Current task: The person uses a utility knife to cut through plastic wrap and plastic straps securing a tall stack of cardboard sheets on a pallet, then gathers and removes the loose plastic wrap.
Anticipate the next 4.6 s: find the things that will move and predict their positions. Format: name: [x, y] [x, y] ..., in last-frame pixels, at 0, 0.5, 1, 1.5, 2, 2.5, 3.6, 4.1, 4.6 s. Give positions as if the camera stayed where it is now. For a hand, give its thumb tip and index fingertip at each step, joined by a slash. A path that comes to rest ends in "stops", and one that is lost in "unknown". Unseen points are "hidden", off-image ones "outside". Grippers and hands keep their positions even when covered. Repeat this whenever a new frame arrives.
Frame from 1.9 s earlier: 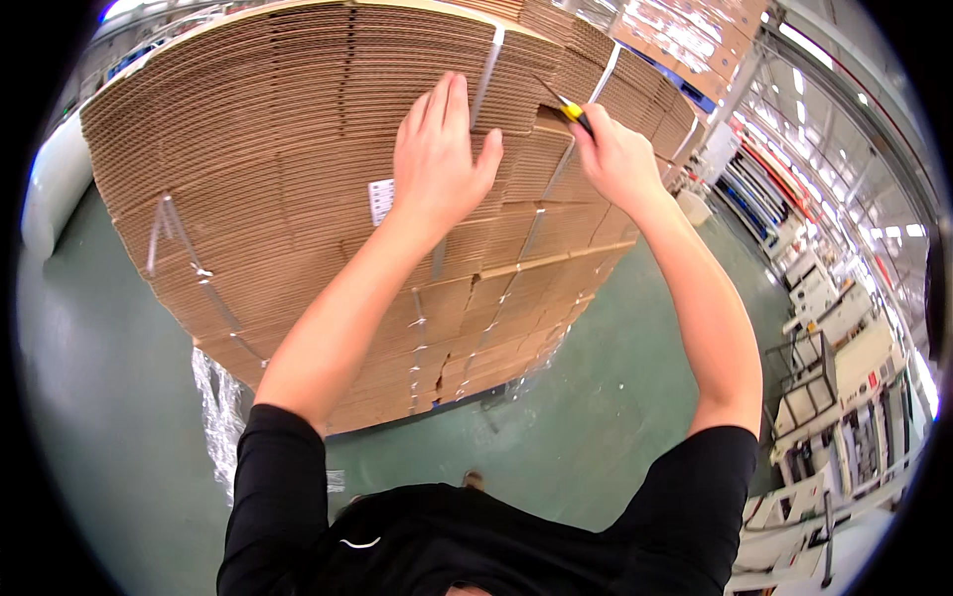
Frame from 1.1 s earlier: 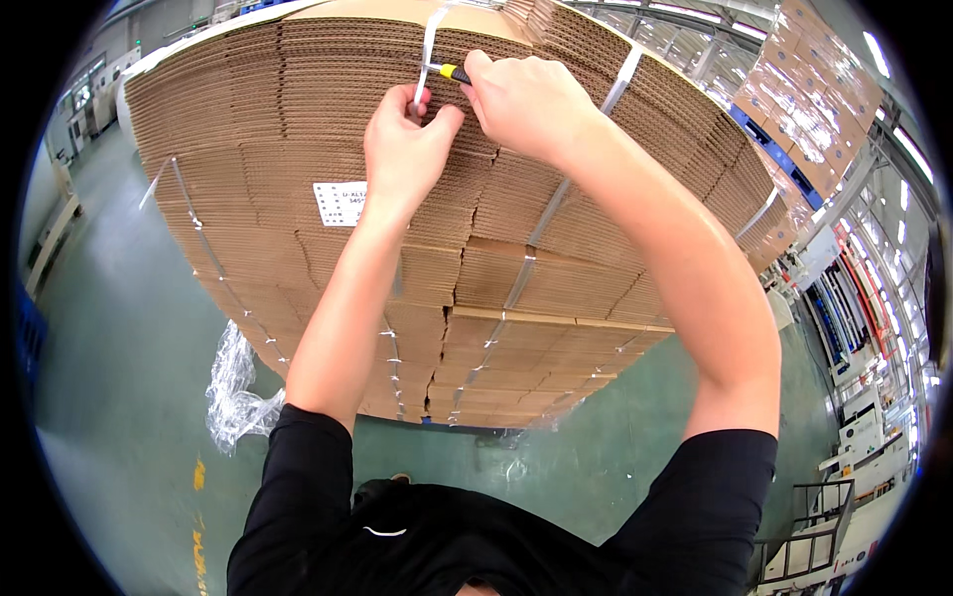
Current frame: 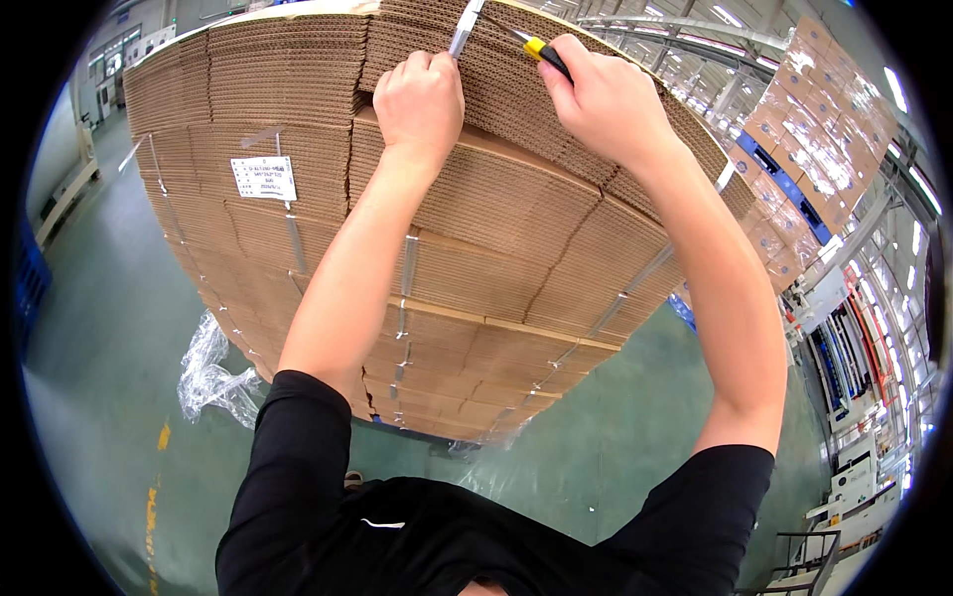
yellow and black utility knife: [542, 52] [499, 57] [467, 58] [733, 181] [738, 234] [739, 217] [636, 336] [583, 313] [311, 230]
white plastic strap: [463, 34] [469, 44] [450, 52] hidden hidden hidden hidden hidden hidden
left hand: [451, 65]/[439, 67] [474, 71]/[448, 84] [449, 90]/[424, 109] [645, 231]/[644, 202] [691, 196]/[687, 187] [692, 191]/[686, 181] [469, 414]/[460, 413] [343, 461]/[337, 454] [260, 476]/[256, 472]
right hand: [550, 69]/[568, 66] [507, 71]/[533, 70] [496, 79]/[513, 75] [720, 187]/[712, 191] [735, 242]/[737, 242] [738, 226]/[741, 228] [642, 325]/[639, 321] [594, 295]/[588, 297] [326, 214]/[326, 218]

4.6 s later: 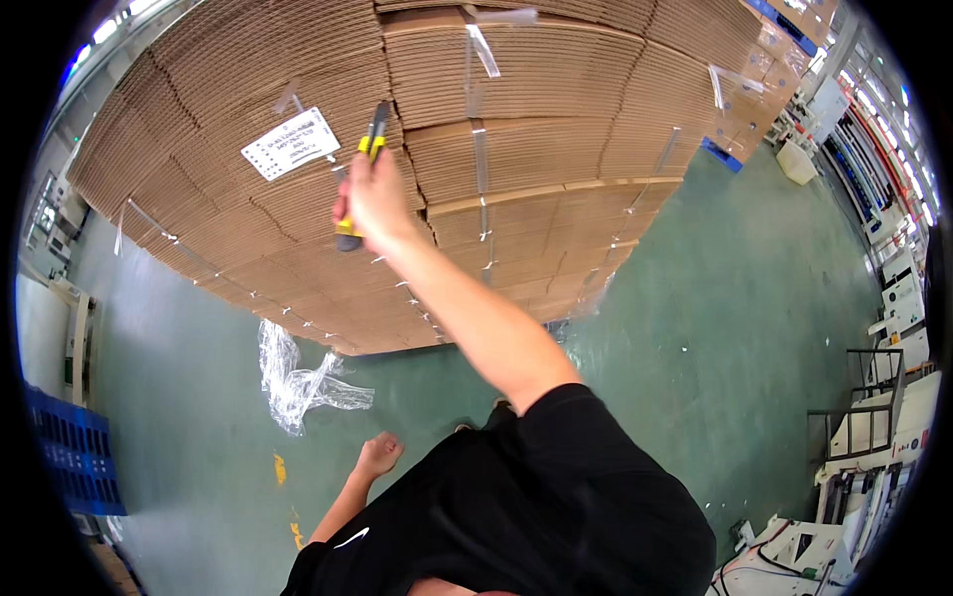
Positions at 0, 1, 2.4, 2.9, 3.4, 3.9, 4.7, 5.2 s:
yellow and black utility knife: [363, 171] [603, 187] [433, 251] [431, 287] [617, 250] [602, 216] [535, 314] [486, 300]
left hand: [399, 446]/[392, 444] [400, 447]/[396, 458] [333, 435]/[335, 439] [342, 464]/[342, 468] [341, 452]/[337, 456] [373, 422]/[370, 427] [362, 453]/[357, 458] [331, 473]/[327, 479]
right hand: [374, 148]/[373, 153] [618, 173]/[616, 179] [436, 241]/[435, 245] [434, 279]/[432, 282] [617, 241]/[611, 244] [600, 213]/[597, 214] [533, 307]/[531, 308] [479, 293]/[476, 297]

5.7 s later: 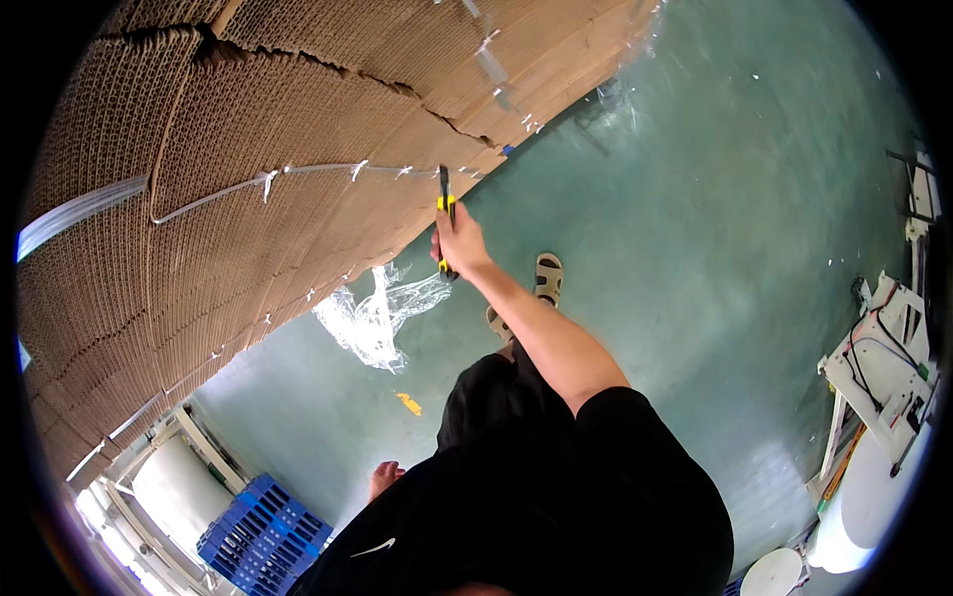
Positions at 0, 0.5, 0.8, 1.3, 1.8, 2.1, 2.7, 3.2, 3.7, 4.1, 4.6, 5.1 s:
yellow and black utility knife: [445, 219] [512, 189] [493, 121] [456, 156] [631, 48] [586, 76] [466, 216] [454, 179] [431, 199] [413, 216] [404, 173] [333, 139]
left hand: [396, 462]/[397, 462] [402, 468]/[403, 467] [390, 463]/[390, 464] [419, 460]/[418, 463] [408, 452]/[406, 454] [408, 449]/[406, 450] [398, 423]/[398, 420] [344, 456]/[346, 458] [347, 452]/[349, 455] [358, 449]/[360, 452] [345, 446]/[352, 444] [353, 433]/[360, 431]
right hand: [439, 209]/[438, 211] [511, 176]/[508, 178] [496, 118]/[499, 120] [460, 161]/[463, 166] [632, 37]/[628, 42] [588, 67]/[585, 75] [465, 205]/[464, 210] [446, 172]/[443, 178] [421, 200]/[420, 206] [407, 210]/[406, 216] [373, 182]/[374, 191] [300, 148]/[302, 160]

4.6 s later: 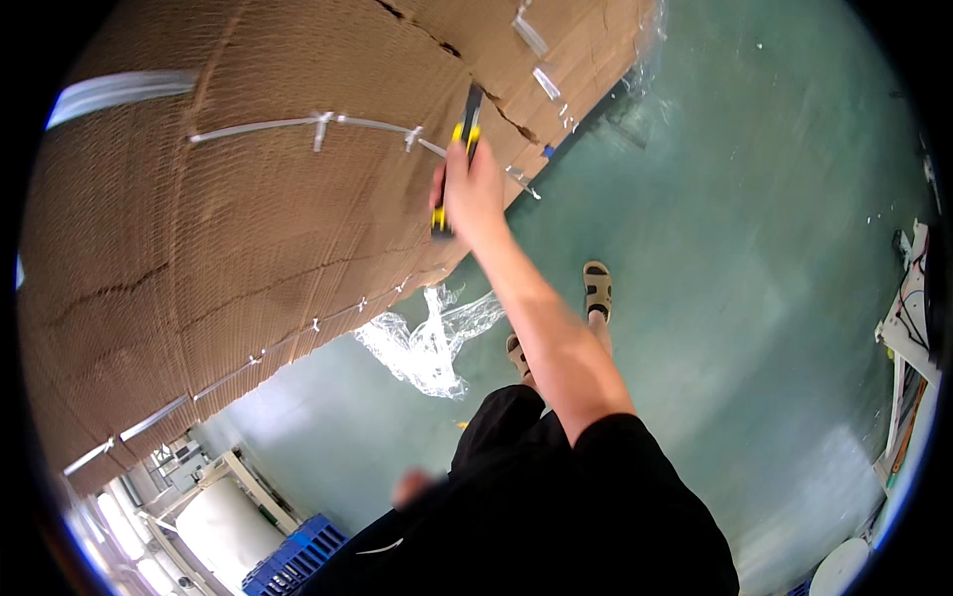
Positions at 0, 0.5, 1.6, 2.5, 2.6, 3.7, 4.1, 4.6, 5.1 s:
yellow and black utility knife: [460, 156] [395, 97] [41, 258] [98, 336] [125, 363] [274, 336] [377, 177] [322, 150] [301, 223]
left hand: [407, 474]/[414, 472] [416, 460]/[423, 457] [418, 456]/[425, 457] [472, 465]/[480, 465] [471, 464]/[478, 464] [495, 495]/[490, 490] [478, 498]/[482, 493] [469, 495]/[476, 492] [464, 498]/[474, 499]
right hand: [429, 167]/[431, 178] [359, 108]/[360, 124] unknown

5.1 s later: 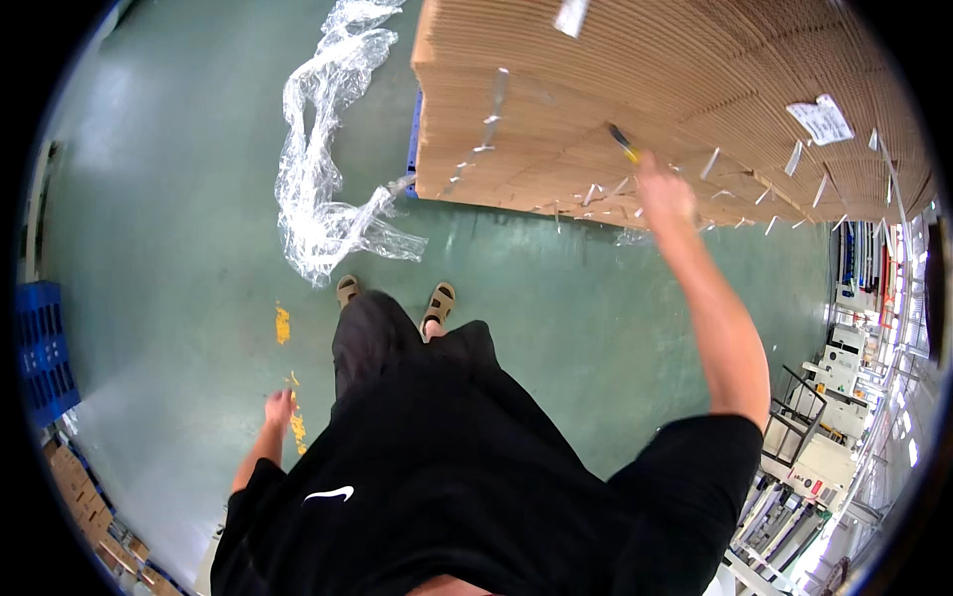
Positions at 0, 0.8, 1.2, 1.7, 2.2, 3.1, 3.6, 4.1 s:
yellow and black utility knife: [634, 156] [507, 153] [427, 152] [373, 189] [429, 183] [446, 220] [402, 269] [399, 301]
crumpled clear plastic wrap: [316, 167] [316, 167] [316, 167] [316, 167] [316, 167] [316, 167] [316, 167] [334, 210]
left hand: [289, 389]/[293, 397] [191, 340]/[188, 338] [181, 343]/[179, 344] [180, 350]/[181, 350] [183, 367]/[181, 371] [278, 262]/[268, 250] [329, 237]/[314, 207] [304, 277]/[301, 270]
right hand: [633, 170]/[634, 160] [516, 140]/[502, 145] [427, 144]/[407, 157] [394, 169]/[381, 181] [442, 181]/[431, 184] [450, 211]/[443, 215] [404, 261]/[396, 265] [401, 293]/[397, 296]

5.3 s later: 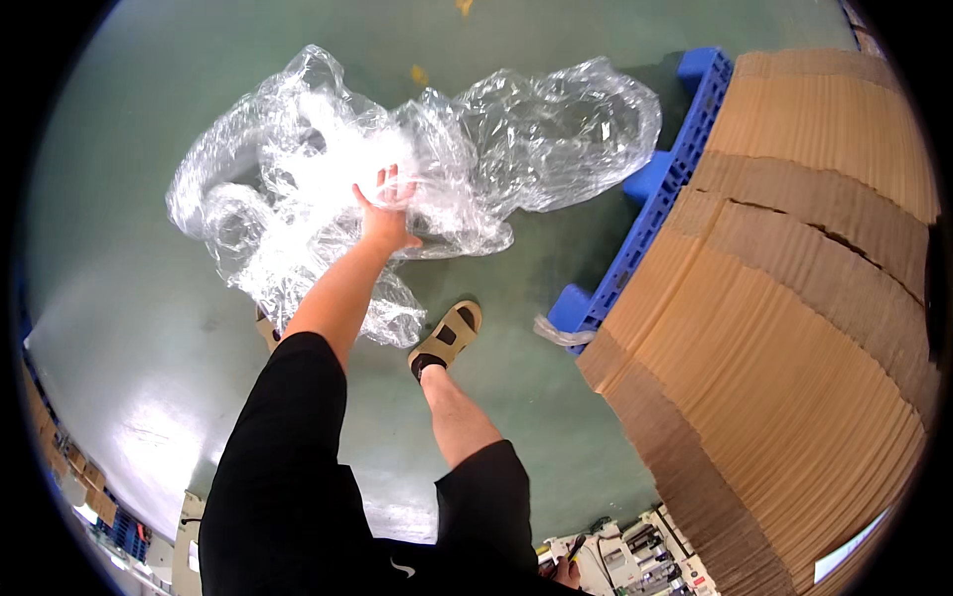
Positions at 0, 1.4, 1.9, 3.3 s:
crumpled clear plastic wrap: [365, 171] hidden hidden [105, 518]

